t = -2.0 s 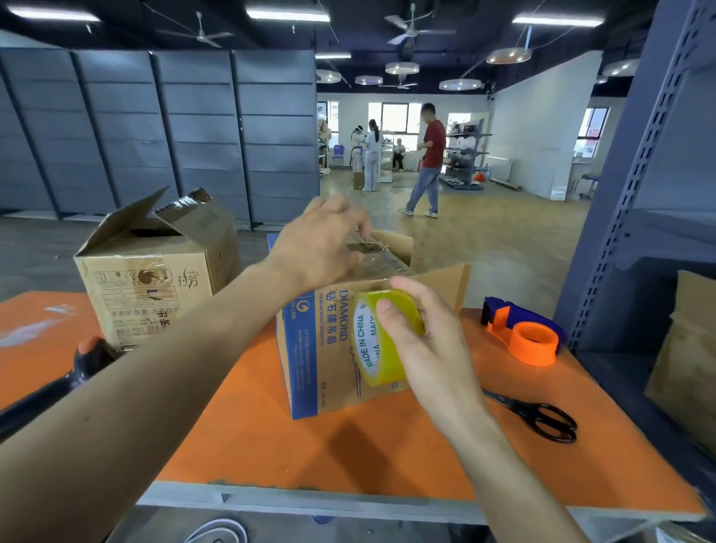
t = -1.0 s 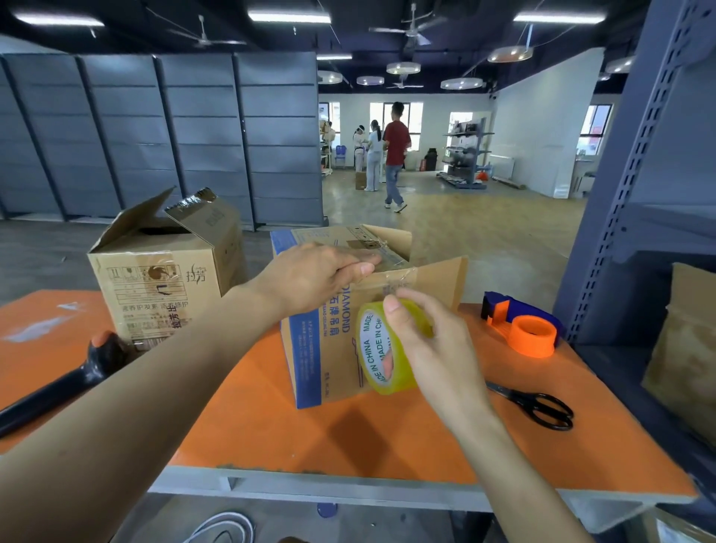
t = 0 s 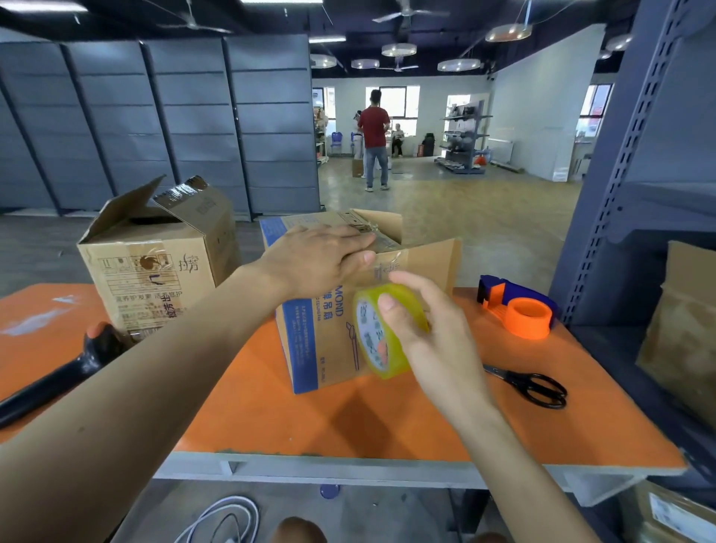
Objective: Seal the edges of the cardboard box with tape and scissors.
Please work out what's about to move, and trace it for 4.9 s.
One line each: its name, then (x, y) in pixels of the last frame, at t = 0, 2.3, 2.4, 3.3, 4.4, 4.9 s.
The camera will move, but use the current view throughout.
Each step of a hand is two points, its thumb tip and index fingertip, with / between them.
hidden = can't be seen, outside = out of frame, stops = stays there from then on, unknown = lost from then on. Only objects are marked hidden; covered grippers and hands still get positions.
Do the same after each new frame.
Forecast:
yellow packing tape roll: (389, 329) (370, 360) (368, 359) (324, 377) (317, 381) (294, 396)
black-handled scissors: (517, 381) hidden (500, 374) (422, 339) (427, 329) (432, 365)
left hand: (369, 253)/(376, 234) (363, 309)/(369, 315) (363, 308)/(367, 315) (339, 318)/(341, 331) (341, 325)/(332, 336) (319, 335)/(320, 347)

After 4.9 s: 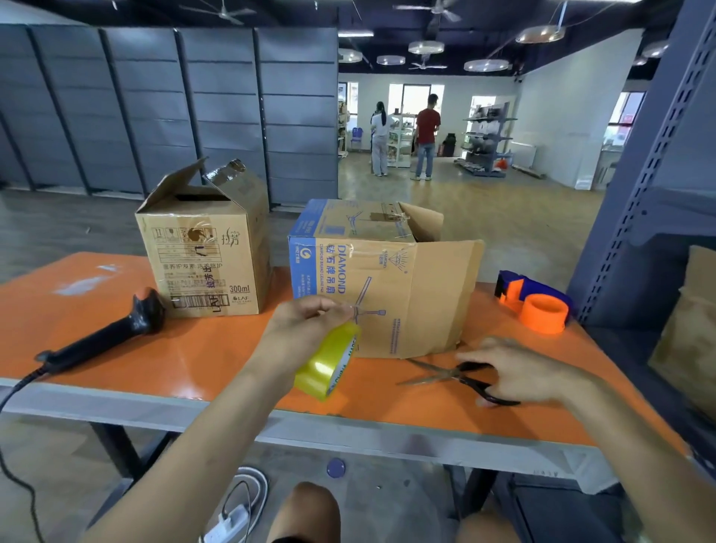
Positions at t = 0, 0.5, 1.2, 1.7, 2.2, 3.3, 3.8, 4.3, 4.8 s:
yellow packing tape roll: (327, 359) (306, 340) (314, 318) (319, 324) (321, 330) (346, 326) (361, 331) (348, 333) (342, 304)
black-handled scissors: (453, 341) (456, 375) stops
left hand: (351, 307)/(352, 317) (330, 292)/(332, 303) (340, 277)/(341, 289) (342, 286)/(342, 296) (346, 290)/(348, 301) (358, 273)/(365, 270) (347, 261)/(355, 266) (343, 214)/(344, 220) (344, 199)/(342, 206)

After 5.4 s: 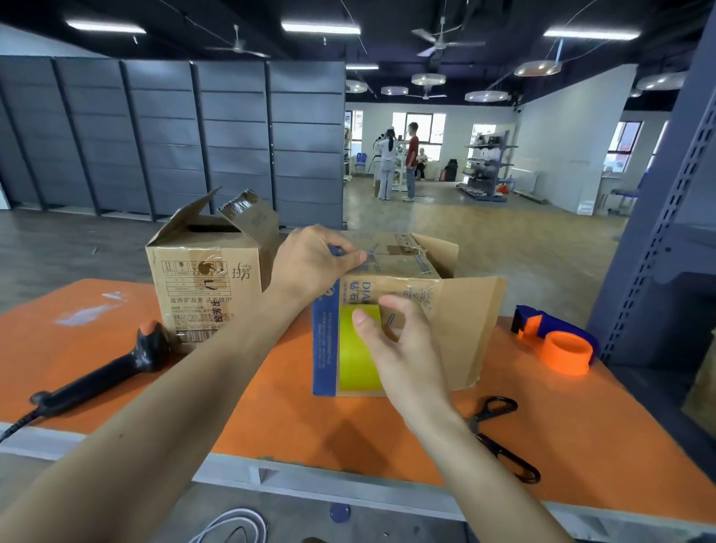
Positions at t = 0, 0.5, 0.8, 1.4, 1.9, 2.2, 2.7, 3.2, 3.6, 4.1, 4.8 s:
yellow packing tape roll: (361, 347) (358, 351) (358, 348) (362, 349) (363, 364) (360, 365) (361, 367) (353, 371) (356, 371) (358, 363) (354, 367)
black-handled scissors: (481, 427) (481, 427) (481, 427) (481, 427) (481, 427) (481, 427) (481, 427) (485, 437) (488, 439) (465, 384) (443, 330)
left hand: (365, 249)/(355, 259) (364, 255)/(364, 245) (373, 273)/(383, 266) (365, 263)/(375, 255) (372, 285)/(374, 257) (369, 275)/(363, 240) (361, 323)/(345, 321) (361, 323)/(363, 332) (361, 322)/(360, 329) (359, 316)/(360, 315) (358, 322)/(358, 321)
right hand: (359, 312)/(376, 296) (355, 314)/(368, 298) (356, 314)/(369, 296) (359, 327)/(378, 297) (360, 321)/(374, 304) (362, 335)/(376, 312) (400, 357)/(391, 345) (506, 441)/(476, 418) (506, 439)/(484, 429) (471, 405)/(449, 383) (454, 345)/(432, 333)

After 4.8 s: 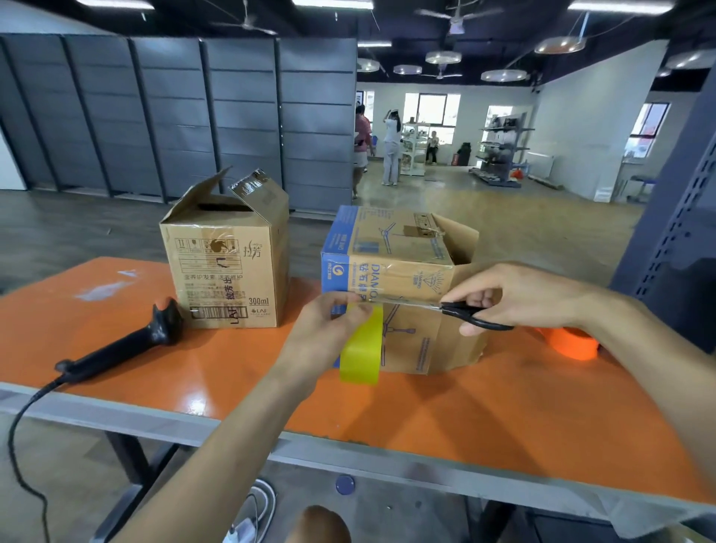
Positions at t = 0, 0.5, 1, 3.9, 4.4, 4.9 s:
black-handled scissors: (451, 309) (445, 305) (444, 306) (481, 400) stops
right hand: (462, 324)/(439, 312) (449, 325)/(428, 300) (448, 326)/(428, 303) (362, 243)/(360, 240) (361, 258)/(374, 235) (355, 250)/(378, 244)

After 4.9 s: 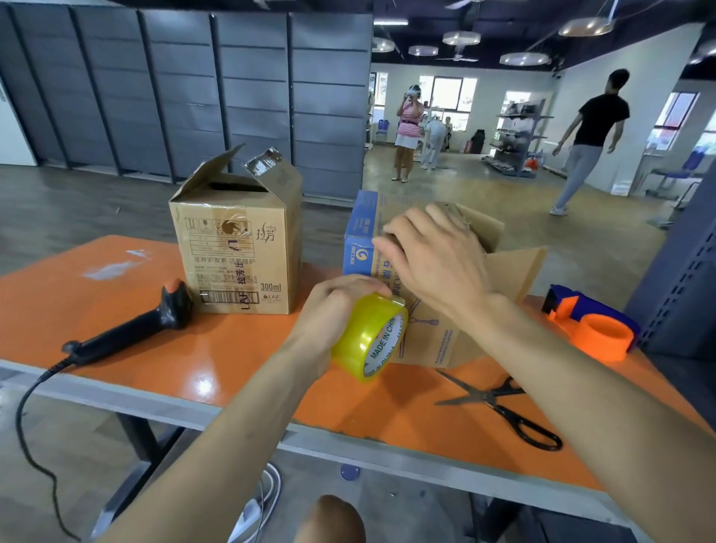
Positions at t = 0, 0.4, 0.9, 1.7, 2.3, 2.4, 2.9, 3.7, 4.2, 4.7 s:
yellow packing tape roll: (370, 337) (367, 341) (379, 346) (388, 328) (387, 357) (375, 355) (381, 317) (374, 294) stops
left hand: (377, 288)/(383, 291) (378, 291)/(391, 299) (393, 299)/(400, 301) (384, 296)/(393, 292) (371, 253)/(384, 255) (372, 234)/(382, 237) (367, 213)/(373, 214) (369, 203)/(375, 205) (372, 215)/(358, 193) (382, 231)/(398, 229)
right hand: (378, 237)/(401, 231) (387, 264)/(396, 219) (395, 289)/(402, 221) (374, 340)/(403, 277) (384, 315)/(388, 297) (383, 309)/(388, 286) (381, 273)/(396, 249) (377, 250)/(387, 235) (381, 256)/(391, 239) (381, 257)/(388, 236)

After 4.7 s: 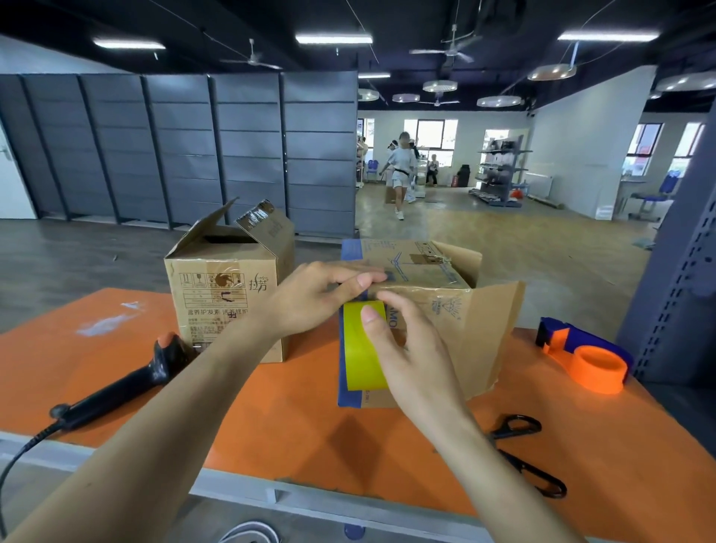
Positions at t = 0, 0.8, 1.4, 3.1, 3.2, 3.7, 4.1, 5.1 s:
yellow packing tape roll: (366, 345) (367, 342) (370, 365) (362, 367) (362, 366) (362, 365) (361, 367) (353, 370)
black-handled scissors: (500, 443) (500, 443) (500, 443) hidden (510, 455) (469, 361) (458, 334) (479, 352)
left hand: (369, 280)/(386, 276) (370, 278)/(383, 274) (369, 288)/(380, 270) (369, 317)/(375, 326) (368, 316)/(372, 326) (361, 320)/(372, 321) (364, 322)/(374, 323) (362, 325)/(362, 326)
right hand: (368, 307)/(375, 285) (364, 331)/(384, 293) (365, 335)/(386, 325) unknown

